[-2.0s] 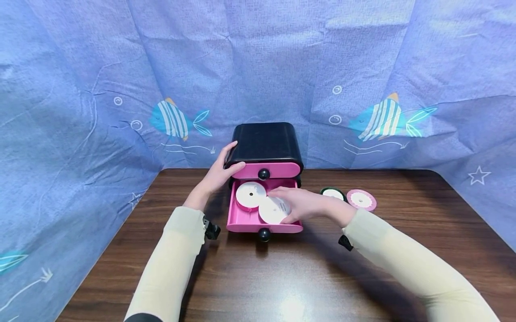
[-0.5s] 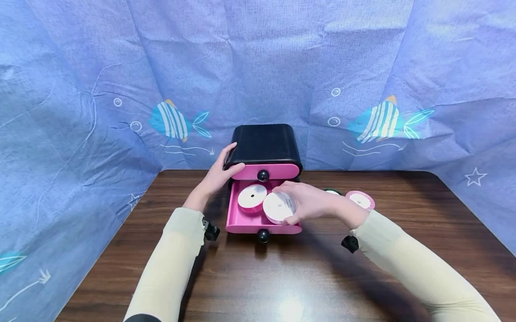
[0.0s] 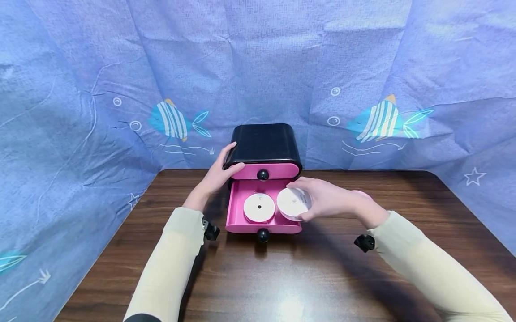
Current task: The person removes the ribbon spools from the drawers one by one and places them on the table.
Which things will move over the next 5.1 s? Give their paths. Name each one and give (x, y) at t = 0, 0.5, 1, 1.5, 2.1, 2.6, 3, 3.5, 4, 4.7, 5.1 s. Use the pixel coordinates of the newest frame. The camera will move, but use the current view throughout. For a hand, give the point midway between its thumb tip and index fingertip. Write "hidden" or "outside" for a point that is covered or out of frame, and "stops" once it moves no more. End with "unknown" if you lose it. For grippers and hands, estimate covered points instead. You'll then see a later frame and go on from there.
pale lavender ribbon spool: (293, 203) (322, 200) (350, 201) (381, 198) (393, 199) stops
right hand: (293, 204) (321, 202) (350, 202) (382, 198) (395, 199) (392, 201) (392, 199) (380, 189) (338, 194) (283, 203) (266, 208)

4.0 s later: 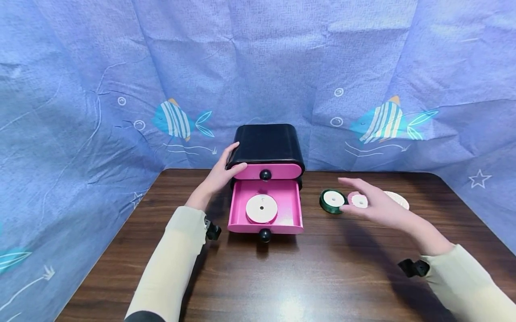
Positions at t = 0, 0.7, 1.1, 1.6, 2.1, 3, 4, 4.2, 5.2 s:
magenta ribbon spool: (261, 208) (261, 208) (261, 208) (262, 209) (261, 208) (269, 201) (325, 212) (339, 218) (343, 226)
right hand: (341, 195) (285, 203) (269, 208) (260, 210) (258, 210) (267, 202) (324, 215) (338, 221) (341, 229)

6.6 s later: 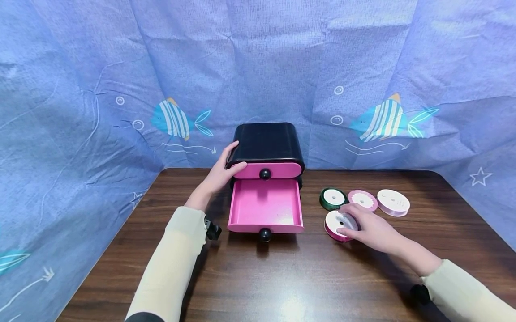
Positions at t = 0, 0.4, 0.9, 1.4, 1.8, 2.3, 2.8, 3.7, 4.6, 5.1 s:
pink middle drawer with black knob: (265, 215) (265, 215) (265, 215) (265, 215) (265, 215) (265, 215) (268, 206) (266, 194) (266, 187) (266, 188)
right hand: (338, 224) (315, 236) (280, 255) (264, 248) (261, 242) (260, 239) (264, 226) (263, 205) (262, 195) (269, 198)

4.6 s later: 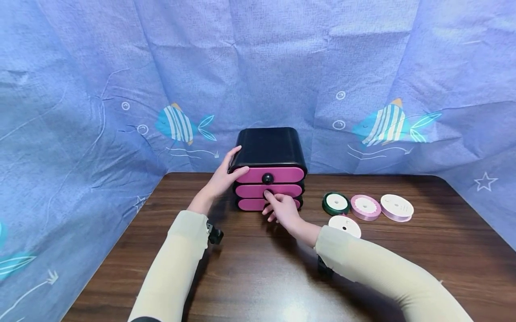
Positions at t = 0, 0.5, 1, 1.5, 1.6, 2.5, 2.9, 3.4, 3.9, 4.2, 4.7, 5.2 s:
pink bottom drawer with black knob: (265, 205) (265, 205) (265, 205) (268, 205) (269, 205) (269, 206) (268, 212) (268, 220) (268, 222) (268, 222) (269, 224) (267, 231)
right hand: (264, 198) (271, 202) (276, 214) (269, 213) (268, 213) (266, 216) (265, 226) (265, 239) (265, 242) (266, 244) (265, 246) (264, 255)

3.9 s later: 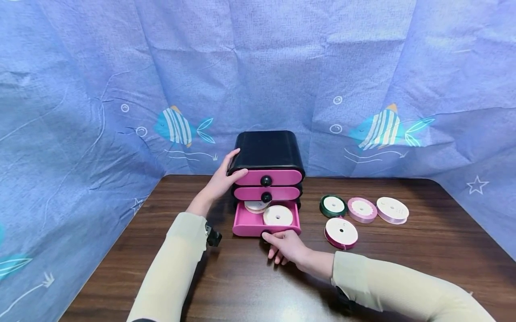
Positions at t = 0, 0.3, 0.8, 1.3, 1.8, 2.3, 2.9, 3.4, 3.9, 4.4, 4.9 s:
pink bottom drawer with black knob: (266, 224) (266, 224) (267, 226) (266, 232) stops
right hand: (263, 244) (265, 245) (264, 248) (262, 257) (263, 264) (262, 264) (262, 268) (268, 239) (280, 213) (281, 215) (278, 232)

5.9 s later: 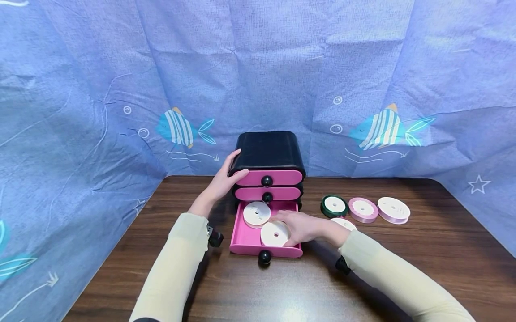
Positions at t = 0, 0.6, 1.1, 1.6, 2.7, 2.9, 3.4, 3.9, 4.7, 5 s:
cream ribbon spool: (276, 234) (276, 230) (291, 225) (323, 235) (389, 232) (386, 232) (380, 233) stops
right hand: (275, 236) (275, 232) (288, 229) (322, 237) (390, 235) (387, 235) (380, 236) (380, 235) (312, 218) (285, 220)

